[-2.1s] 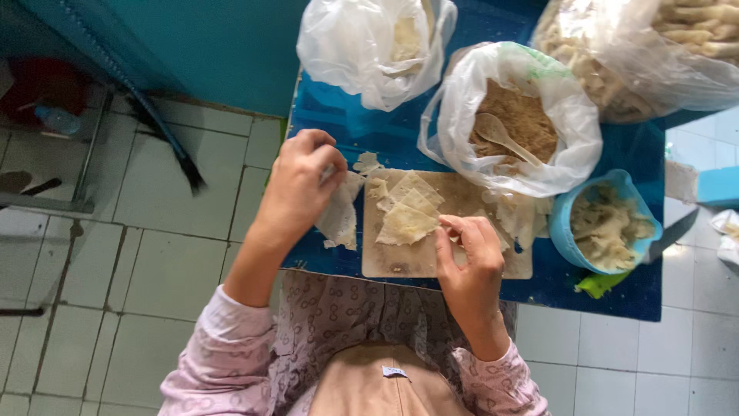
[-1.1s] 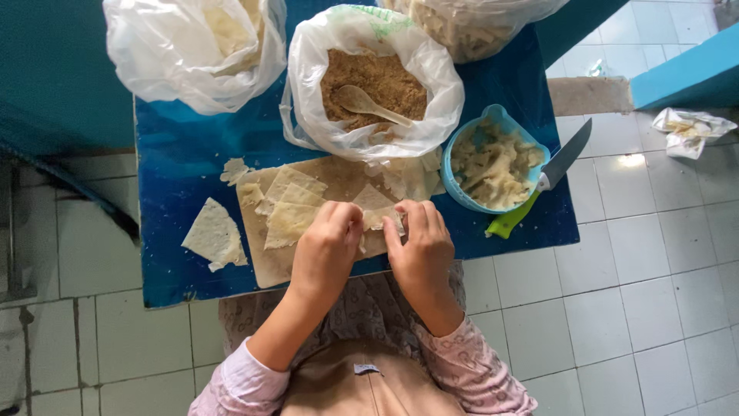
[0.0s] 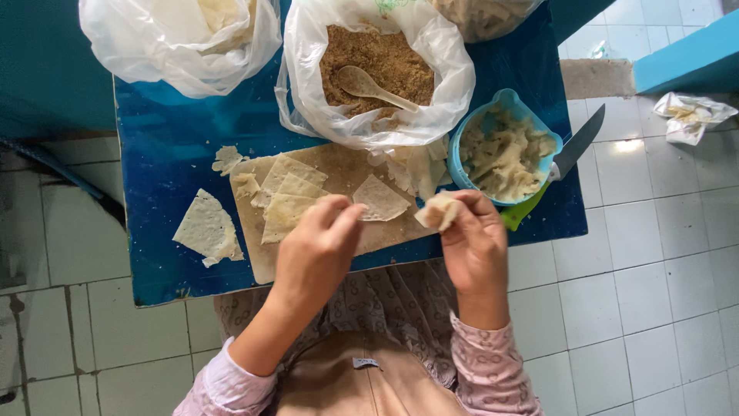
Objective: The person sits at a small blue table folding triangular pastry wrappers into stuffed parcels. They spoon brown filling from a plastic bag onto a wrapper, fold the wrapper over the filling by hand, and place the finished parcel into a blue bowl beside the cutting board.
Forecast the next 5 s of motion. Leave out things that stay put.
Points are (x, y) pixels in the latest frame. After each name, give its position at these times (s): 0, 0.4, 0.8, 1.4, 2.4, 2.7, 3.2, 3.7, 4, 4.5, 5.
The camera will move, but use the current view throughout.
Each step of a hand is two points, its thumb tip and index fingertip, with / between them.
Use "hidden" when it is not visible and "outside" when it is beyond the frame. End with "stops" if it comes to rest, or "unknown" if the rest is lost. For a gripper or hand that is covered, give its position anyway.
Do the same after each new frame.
triangular pastry wrapper: (380, 199) (407, 196) (390, 196) (398, 208) (386, 209) (376, 216) (382, 204) stops
torn pastry strip: (438, 211) (478, 238) (450, 253) (433, 204) (416, 190) (411, 194) (434, 175) (454, 199) (423, 210) (371, 245) (378, 265)
left hand: (361, 226)/(362, 210) (390, 202)/(386, 195) (371, 193)/(371, 178) (385, 206)/(379, 191) (388, 242)/(390, 211) (392, 259)/(395, 225) (379, 198)/(375, 189) (377, 196)/(393, 173) (366, 201)/(383, 194) (350, 219)/(363, 203) (353, 252)/(363, 230)
right hand: (459, 207)/(454, 199) (497, 236)/(489, 229) (471, 240)/(459, 233) (416, 211)/(436, 179) (419, 198)/(430, 198) (427, 198)/(436, 197) (447, 190)/(456, 181) (475, 185)/(487, 173) (412, 227)/(410, 223) (385, 245)/(383, 235) (403, 252)/(386, 239)

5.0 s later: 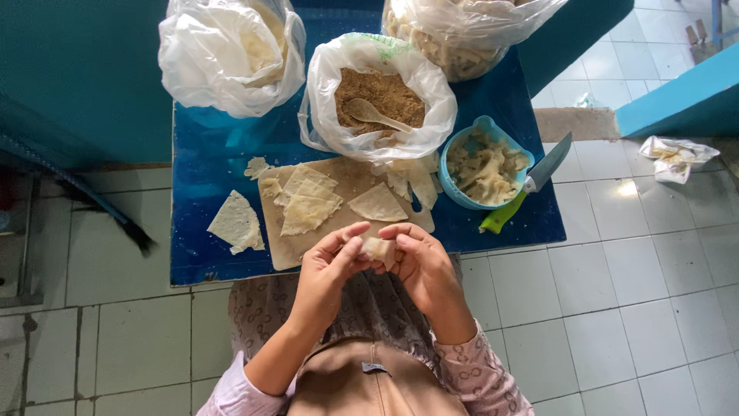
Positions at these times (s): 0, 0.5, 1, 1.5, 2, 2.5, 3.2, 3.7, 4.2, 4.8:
torn pastry strip: (378, 250) (378, 248) (368, 250) (379, 274) (378, 218) (385, 216) stops
left hand: (357, 243)/(366, 227) (247, 208)/(247, 193) (329, 216)/(331, 204) (361, 268)/(368, 272) (367, 215)/(363, 206) (364, 222)/(368, 203) (371, 208)/(361, 202) (369, 208)/(357, 197) (369, 206)/(359, 194) (367, 207)/(357, 204)
right hand: (399, 242)/(385, 233) (392, 249)/(388, 248) (376, 254)/(384, 249) (372, 271)/(380, 264) (391, 219)/(396, 210) (480, 217)/(482, 209) (413, 205)/(383, 180) (416, 204)/(386, 178) (401, 126)/(407, 123) (400, 111)/(393, 109)

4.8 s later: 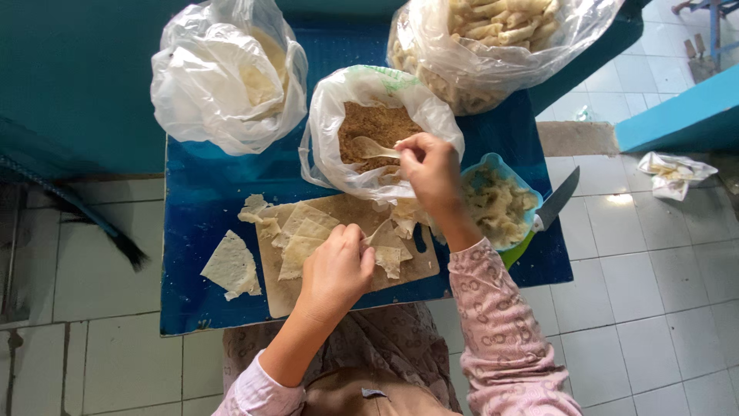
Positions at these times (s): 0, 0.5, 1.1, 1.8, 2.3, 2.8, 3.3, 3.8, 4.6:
pale plastic spoon: (376, 149) (410, 217) (396, 258) (374, 135) stops
left hand: (369, 249)/(359, 245) (364, 255)/(354, 251) (366, 252)/(361, 246) (376, 256)/(373, 252) (376, 250)/(370, 251) (370, 261)/(384, 252) (372, 263)/(372, 250) (358, 274)/(370, 254) (370, 255)/(369, 248)
right hand: (405, 149)/(398, 147) (455, 222)/(447, 216) (425, 301)/(421, 286) (410, 250)/(417, 249) (411, 259)/(414, 253) (413, 258)/(411, 247) (391, 260)/(390, 250) (390, 258)/(395, 256) (387, 251)/(392, 249)

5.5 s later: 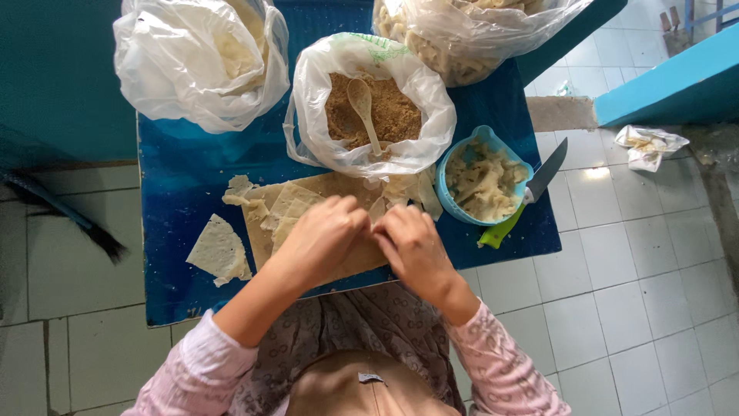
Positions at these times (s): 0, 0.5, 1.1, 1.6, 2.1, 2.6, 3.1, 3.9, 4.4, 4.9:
triangular pastry wrapper: (375, 215) (369, 245) (367, 245) (363, 244) (378, 245) (360, 229) hidden hidden hidden hidden
triangular pastry wrapper: (284, 232) (284, 232) (284, 232) (284, 232) (284, 232) (284, 232) (284, 232) (287, 237) (298, 224) (354, 222)
left hand: (361, 235)/(359, 231) (360, 263)/(359, 251) (350, 274)/(355, 242) (353, 257)/(357, 226) (351, 264)/(363, 227) (251, 247)/(210, 213) (246, 246)/(207, 221) (256, 258)/(246, 253) (272, 245)/(261, 230) (258, 244)/(252, 219)
right hand: (375, 237)/(378, 231) (374, 263)/(374, 252) (379, 263)/(377, 242) (372, 255)/(375, 246) (398, 255)/(393, 225) (366, 229)/(368, 220) (520, 19)/outside (309, 253)/(305, 244) (313, 211)/(314, 211) (376, 234)/(363, 225)

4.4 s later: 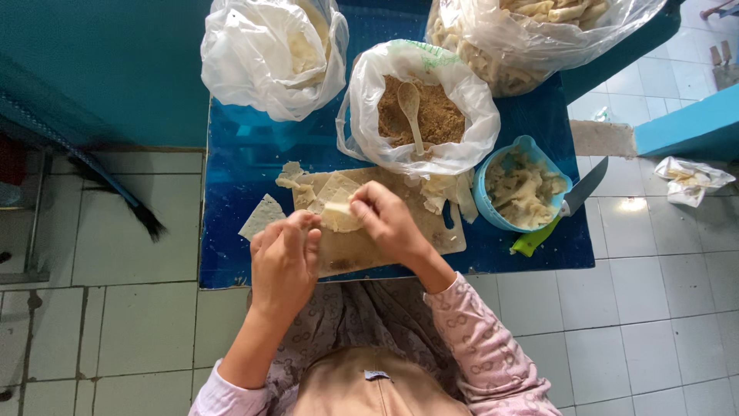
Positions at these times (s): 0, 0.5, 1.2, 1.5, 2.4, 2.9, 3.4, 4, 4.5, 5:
pale plastic spoon: (411, 110) (411, 110) (411, 110) (411, 110) (411, 110) (411, 110) (411, 110) (411, 104) (420, 124) (424, 125)
triangular pastry wrapper: (341, 215) (395, 217) (416, 226) stops
small ragged pastry scrap: (290, 174) (290, 174) (315, 160) (393, 229) hidden hidden hidden hidden hidden hidden
left hand: (316, 231)/(308, 216) (303, 229)/(301, 205) (309, 169)/(305, 163) (386, 236)/(392, 221) (386, 266)/(396, 236) (408, 267)/(400, 234) (405, 231)/(393, 227) (400, 216)/(387, 198) (405, 224)/(383, 222) (401, 220)/(390, 224)
right hand: (355, 205)/(354, 205) (413, 232)/(403, 222) (425, 224)/(429, 206) (404, 234)/(405, 210) (507, 237)/(511, 225) (467, 231)/(473, 212) (427, 228)/(409, 195) (417, 138)/(435, 93) (448, 124)/(464, 72) (460, 133)/(493, 93)

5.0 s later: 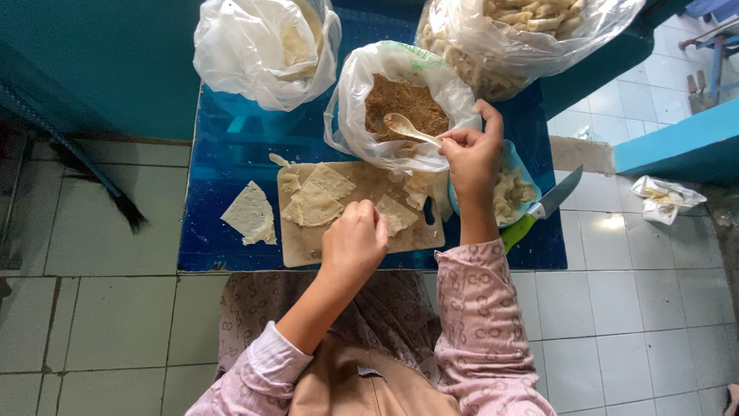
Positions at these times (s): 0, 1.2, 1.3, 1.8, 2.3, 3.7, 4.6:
pale plastic spoon: (409, 128) (410, 225) (410, 225) (410, 123) (392, 125) stops
left hand: (383, 217)/(372, 221) (381, 222)/(378, 219) (381, 223)/(379, 220) (385, 224)/(378, 220) (384, 224)/(379, 224) (384, 233)/(385, 223) (379, 233)/(373, 230)
right hand: (443, 136)/(474, 100) (439, 253)/(443, 227) (442, 252)/(448, 228) (463, 141)/(503, 109) (407, 221)/(431, 171) (398, 223)/(426, 176) (392, 234)/(400, 191)

